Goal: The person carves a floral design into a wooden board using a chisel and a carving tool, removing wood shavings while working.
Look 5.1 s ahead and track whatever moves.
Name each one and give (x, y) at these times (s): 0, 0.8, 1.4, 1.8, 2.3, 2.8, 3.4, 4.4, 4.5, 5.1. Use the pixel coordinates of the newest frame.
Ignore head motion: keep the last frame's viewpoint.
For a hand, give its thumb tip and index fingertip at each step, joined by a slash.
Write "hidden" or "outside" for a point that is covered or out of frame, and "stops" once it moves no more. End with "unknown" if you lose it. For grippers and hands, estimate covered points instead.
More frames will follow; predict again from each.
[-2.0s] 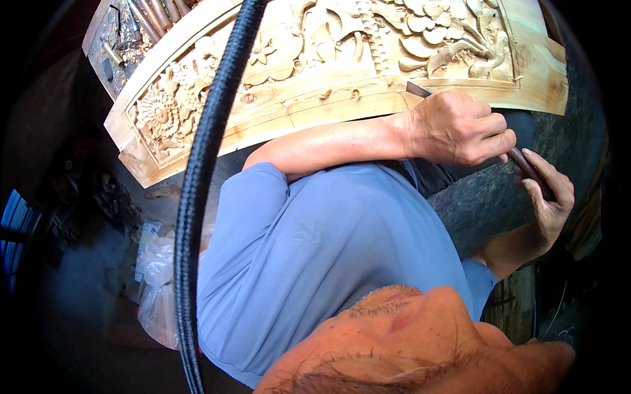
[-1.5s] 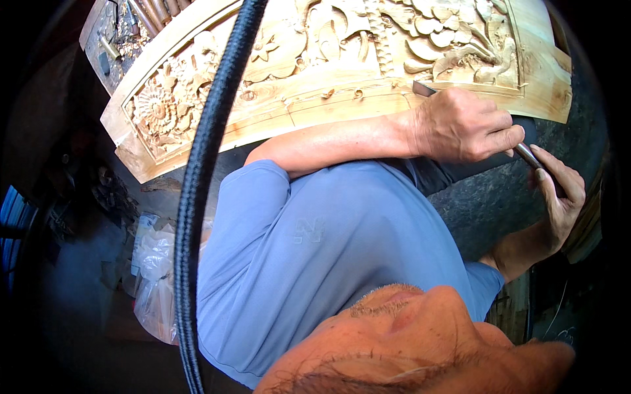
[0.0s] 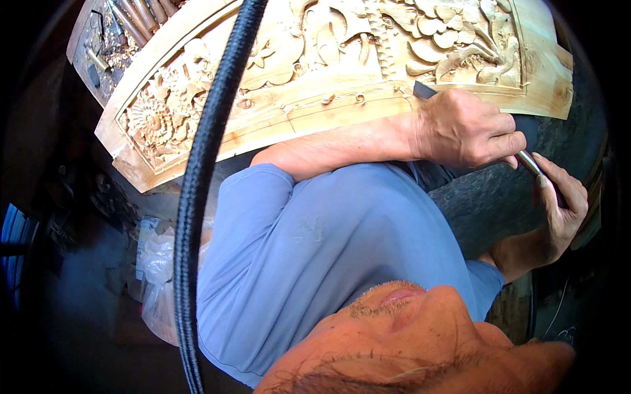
long flat chisel with wooden handle: (501, 137) (495, 120) (538, 245) (473, 210) (460, 191) (462, 189) (451, 186) (469, 216) (473, 216) (475, 193)
left hand: (510, 166)/(511, 143) (512, 143)/(509, 124) (456, 169)/(467, 153) (426, 174)/(451, 134) (424, 161)/(441, 123) (424, 159)/(438, 121) (418, 152)/(433, 122) (435, 148)/(456, 131) (437, 148)/(458, 132) (432, 133)/(445, 122)
right hand: (542, 175)/(538, 155) (544, 152)/(539, 132) (524, 344)/(539, 305) (441, 352)/(466, 265) (428, 319)/(451, 245) (416, 329)/(450, 236) (375, 294)/(411, 220) (456, 328)/(472, 268) (462, 328)/(475, 265) (474, 326)/(467, 238)

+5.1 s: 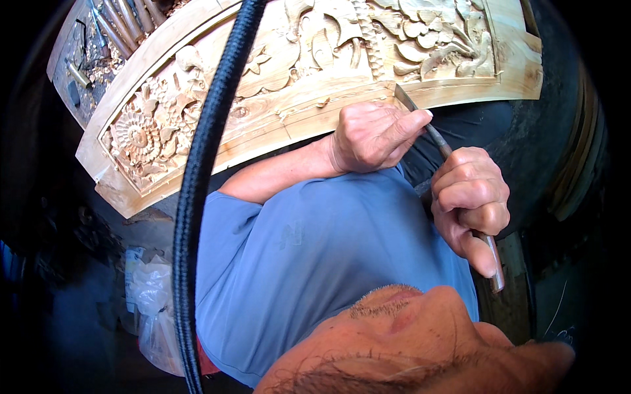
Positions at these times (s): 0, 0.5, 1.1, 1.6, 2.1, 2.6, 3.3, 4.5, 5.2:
long flat chisel with wooden handle: (461, 175) (462, 174) (431, 179) (531, 168) outside outside (454, 89) (421, 98) (181, 79)
left hand: (415, 125)/(428, 115) (415, 124)/(426, 114) (409, 129)/(417, 121) (405, 152)/(401, 136) (387, 169)/(380, 154) (389, 159)/(387, 150) (465, 143)/(462, 138) (432, 136)/(423, 124) (155, 179)/(147, 177)
right hand: (479, 288)/(460, 215) (478, 288)/(461, 213) (408, 267)/(420, 212) (553, 262)/(551, 128) outside outside (519, 103)/(484, 91) (482, 104)/(461, 95) (102, 2)/(155, 49)

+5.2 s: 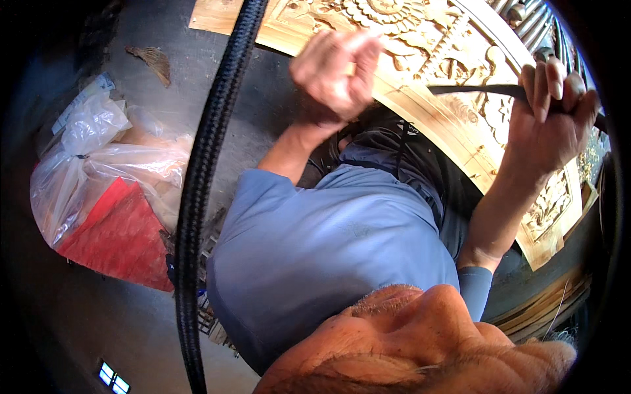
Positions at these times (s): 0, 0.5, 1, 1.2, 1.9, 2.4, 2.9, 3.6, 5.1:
long flat chisel with wooden handle: (527, 94) (473, 39) (456, 32) (419, 11) (530, 111) (540, 176) (542, 152) (504, 198) (473, 154)
left hand: (378, 45)/(373, 33) (318, 42)/(347, 11) (248, 73)/(299, 17) (246, 75)/(305, 17) (378, 65)/(373, 50) (419, 187)/(399, 158) (437, 175)/(413, 151) (469, 193)/(484, 189) (472, 204)/(495, 149)

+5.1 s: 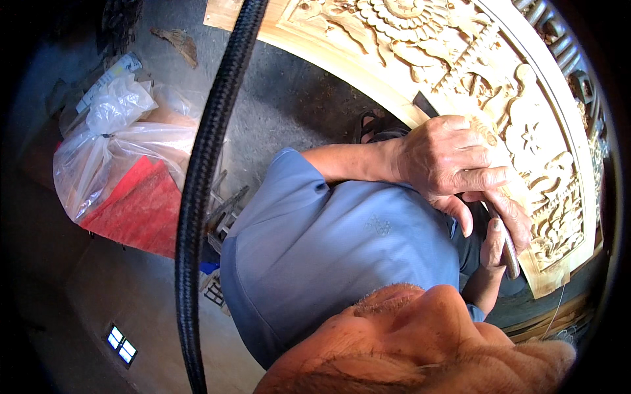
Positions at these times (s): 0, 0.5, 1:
long flat chisel with wooden handle: (476, 175) (478, 176) (485, 163)
left hand: (466, 239)/(504, 171) (462, 236)/(503, 165) (479, 225)/(502, 153)
right hand: (491, 222)/(486, 180) (492, 211)/(485, 176) (501, 193)/(490, 166)

